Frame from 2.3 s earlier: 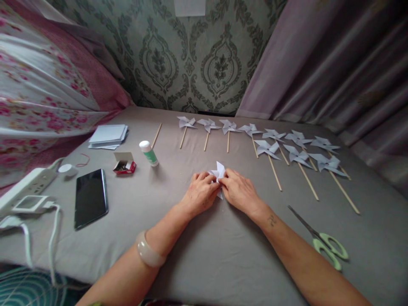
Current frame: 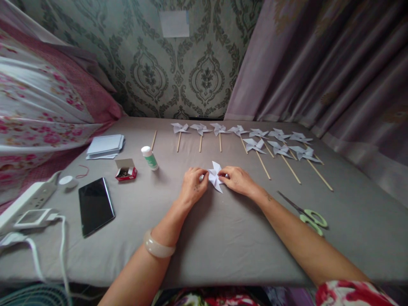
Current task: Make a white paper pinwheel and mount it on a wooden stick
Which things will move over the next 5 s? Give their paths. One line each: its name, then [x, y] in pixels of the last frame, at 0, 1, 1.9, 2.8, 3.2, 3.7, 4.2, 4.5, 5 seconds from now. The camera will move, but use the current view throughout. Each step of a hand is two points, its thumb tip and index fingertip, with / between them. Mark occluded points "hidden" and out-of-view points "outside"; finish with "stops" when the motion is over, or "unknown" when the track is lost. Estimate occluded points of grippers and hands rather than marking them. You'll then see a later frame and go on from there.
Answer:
white paper pinwheel: [215, 176] [215, 176] [215, 175] [219, 175] [221, 164] [214, 165] [211, 163] [206, 160] [206, 160]
left hand: [208, 174]/[210, 176] [211, 181]/[214, 181] [212, 172]/[208, 171] [221, 172]/[215, 170] [216, 158]/[219, 163] [216, 166]/[214, 165] [209, 162]/[210, 166] [207, 160]/[205, 164] [209, 160]/[207, 163]
right hand: [221, 178]/[217, 176] [219, 178]/[217, 176] [219, 177]/[220, 164] [220, 178]/[219, 159] [221, 166]/[218, 158] [214, 168]/[216, 156] [214, 160]/[221, 148] [212, 161]/[213, 164] [212, 164]/[213, 167]

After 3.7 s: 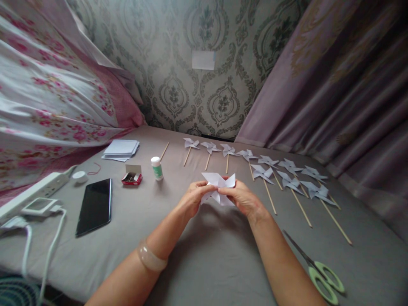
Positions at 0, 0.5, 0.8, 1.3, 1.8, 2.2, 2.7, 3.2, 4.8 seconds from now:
white paper pinwheel: [217, 187] [215, 184] [211, 180] [211, 180] [212, 180] [214, 182] [214, 183] [215, 185] [225, 211]
left hand: [220, 189]/[218, 187] [214, 183]/[214, 187] [212, 180]/[210, 183] [214, 181]/[212, 184] [215, 183]/[213, 184] [215, 182]/[213, 184] [217, 185]/[215, 186] [191, 188]/[192, 198] [132, 182]/[133, 182]
right hand: [218, 190]/[221, 178] [219, 182]/[228, 170] [216, 183]/[217, 186] [216, 186]/[216, 189] [218, 187]/[217, 190] [218, 179]/[218, 180] [215, 185]/[213, 185] [217, 187]/[215, 187] [226, 214]/[223, 211]

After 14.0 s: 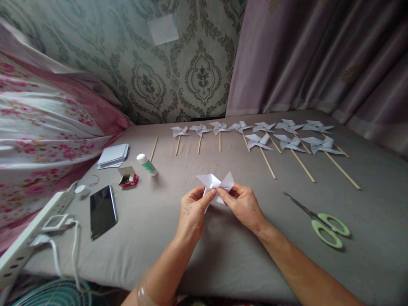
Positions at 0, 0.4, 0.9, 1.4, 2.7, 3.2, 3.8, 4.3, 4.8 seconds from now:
white paper pinwheel: [215, 187] [215, 187] [216, 185] [213, 181] [226, 187] [228, 179] [228, 178] [228, 184] [225, 181]
wooden stick: [154, 149] [154, 149] [154, 149] [154, 149] [154, 149] [154, 149] [154, 149] [156, 143] [162, 117]
left hand: [219, 191]/[216, 189] [220, 190]/[216, 189] [219, 190]/[215, 189] [215, 184]/[212, 180] [220, 189]/[217, 188] [208, 184]/[210, 177] [167, 147]/[162, 143] [157, 141]/[150, 142] [163, 121]/[162, 121]
right hand: [216, 190]/[214, 190] [217, 189]/[214, 189] [217, 188]/[214, 189] [219, 187]/[219, 182] [225, 188]/[226, 182] [228, 183]/[230, 176] [228, 181]/[230, 176] [230, 184]/[226, 181] [227, 183]/[223, 177]

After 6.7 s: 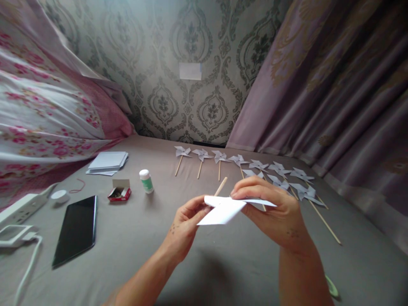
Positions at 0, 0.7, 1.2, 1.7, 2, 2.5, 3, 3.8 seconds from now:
white paper pinwheel: [231, 207] [228, 203] [232, 207] [232, 207] [232, 207] [234, 209] [230, 187] [232, 186]
wooden stick: [214, 196] [215, 195] [218, 195] [218, 196] [219, 195] [214, 197] [220, 179] hidden
left hand: [214, 213]/[213, 201] [212, 213]/[212, 206] [215, 213]/[212, 206] [214, 212]/[211, 205] [213, 214]/[211, 206] [210, 214]/[211, 209] [208, 204]/[207, 203] [219, 213]/[226, 187]
right hand: [235, 203]/[232, 202] [236, 202]/[234, 197] [237, 203]/[235, 199] [238, 203]/[235, 199] [238, 204]/[235, 199] [239, 205]/[235, 191] [228, 191]/[227, 186] [235, 186]/[232, 184]

